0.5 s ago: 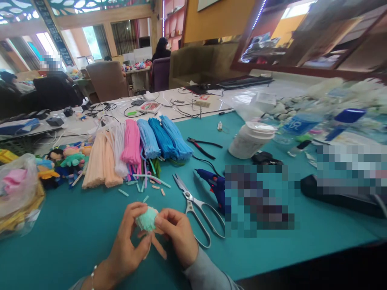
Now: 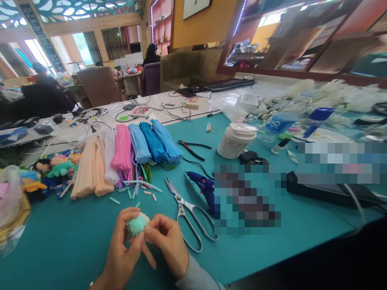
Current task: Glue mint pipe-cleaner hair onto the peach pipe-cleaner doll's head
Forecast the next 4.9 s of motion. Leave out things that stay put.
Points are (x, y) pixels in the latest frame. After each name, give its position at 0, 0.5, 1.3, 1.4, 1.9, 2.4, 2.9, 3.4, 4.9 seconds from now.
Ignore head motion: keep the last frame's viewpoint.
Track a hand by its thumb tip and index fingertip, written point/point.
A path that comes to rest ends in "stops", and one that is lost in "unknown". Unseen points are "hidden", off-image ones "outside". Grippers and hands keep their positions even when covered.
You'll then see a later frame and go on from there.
peach pipe-cleaner doll with mint hair: (139, 232) (139, 233) (141, 234) (141, 234) (140, 235) (139, 240) (139, 237) stops
small bent mint pipe-cleaner hair piece: (143, 229) (142, 230) (143, 232) (143, 233) (143, 234) (142, 233) (141, 235) (142, 235) (143, 238)
left hand: (138, 229)/(136, 215) (138, 231)/(137, 217) (137, 233)/(139, 216) (137, 234)/(139, 216) (137, 237)/(141, 219) (137, 234)/(141, 219) (134, 228)/(136, 219) (137, 234)/(136, 223) (138, 235)/(135, 226)

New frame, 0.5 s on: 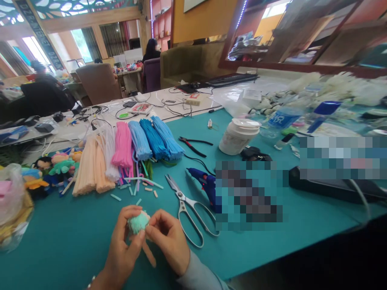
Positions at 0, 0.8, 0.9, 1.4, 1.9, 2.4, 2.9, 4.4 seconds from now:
left hand: (140, 227)/(139, 214) (139, 229)/(141, 212) (139, 230)/(141, 213) (139, 233)/(143, 215) (139, 230)/(142, 216) (136, 224)/(138, 215) (139, 230)/(138, 219) (140, 231)/(137, 222)
right hand: (144, 226)/(151, 230) (149, 224)/(151, 231) (148, 225)/(151, 232) (149, 222)/(151, 229) (149, 220)/(145, 228) (149, 225)/(149, 224) stops

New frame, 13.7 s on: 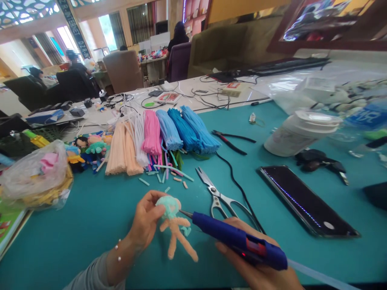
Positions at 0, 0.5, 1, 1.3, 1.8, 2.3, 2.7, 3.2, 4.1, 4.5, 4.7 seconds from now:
peach pipe-cleaner doll with mint hair: (172, 222) (172, 219) (168, 216) (157, 205) (157, 207) (162, 214) (164, 216) (172, 225) (174, 231) stops
small bent mint pipe-cleaner hair piece: (186, 230) (186, 230) (186, 230) (186, 230) (186, 230) (186, 230) (182, 229) (184, 220) (179, 221) stops
blue hot glue gun: (239, 239) (266, 225) (244, 180) (247, 184) stops
left hand: (167, 203)/(166, 198) (162, 200)/(162, 196) (158, 197)/(157, 192) (148, 187)/(147, 184) (151, 188)/(151, 185) (158, 193)/(156, 190) (160, 196)/(160, 192) (167, 205)/(167, 200) (170, 211)/(171, 204) stops
right hand: (215, 231)/(217, 238) (238, 218)/(238, 211) (230, 179)/(233, 181) (240, 192)/(247, 189) (201, 230)/(197, 236) (189, 226)/(189, 234) (190, 224)/(189, 232) (190, 215)/(191, 228) (184, 216)/(185, 228) stops

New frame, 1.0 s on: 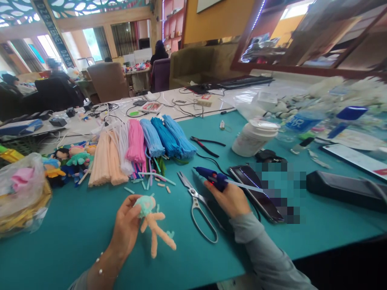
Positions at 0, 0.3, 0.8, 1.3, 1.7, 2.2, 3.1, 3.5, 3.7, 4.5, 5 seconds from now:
peach pipe-cleaner doll with mint hair: (151, 220) (140, 210) (140, 213) (145, 218) (147, 221) (153, 228) (156, 233) (156, 233) (156, 233) (158, 234) (158, 230)
small bent mint pipe-cleaner hair piece: (171, 234) (171, 234) (171, 234) (171, 234) (165, 231) (163, 221) (159, 223) (158, 224) (157, 224) (159, 223) (160, 227)
left hand: (140, 202)/(140, 197) (131, 193)/(130, 191) (134, 194)/(135, 191) (140, 198)/(140, 195) (142, 201)/(143, 198) (149, 209)/(150, 204) (151, 214)/(153, 208) (152, 215)/(153, 208) (152, 216)/(153, 208) (155, 222)/(156, 209) (156, 226)/(155, 210)
right hand: (204, 179)/(207, 180) (212, 190)/(218, 187) (181, 229)/(178, 236) (172, 227)/(172, 235) (172, 225)/(172, 233) (169, 216)/(171, 228) (165, 218)/(166, 229) (164, 216)/(165, 228) (164, 217)/(165, 229) (167, 214)/(167, 223) (166, 221)/(165, 226)

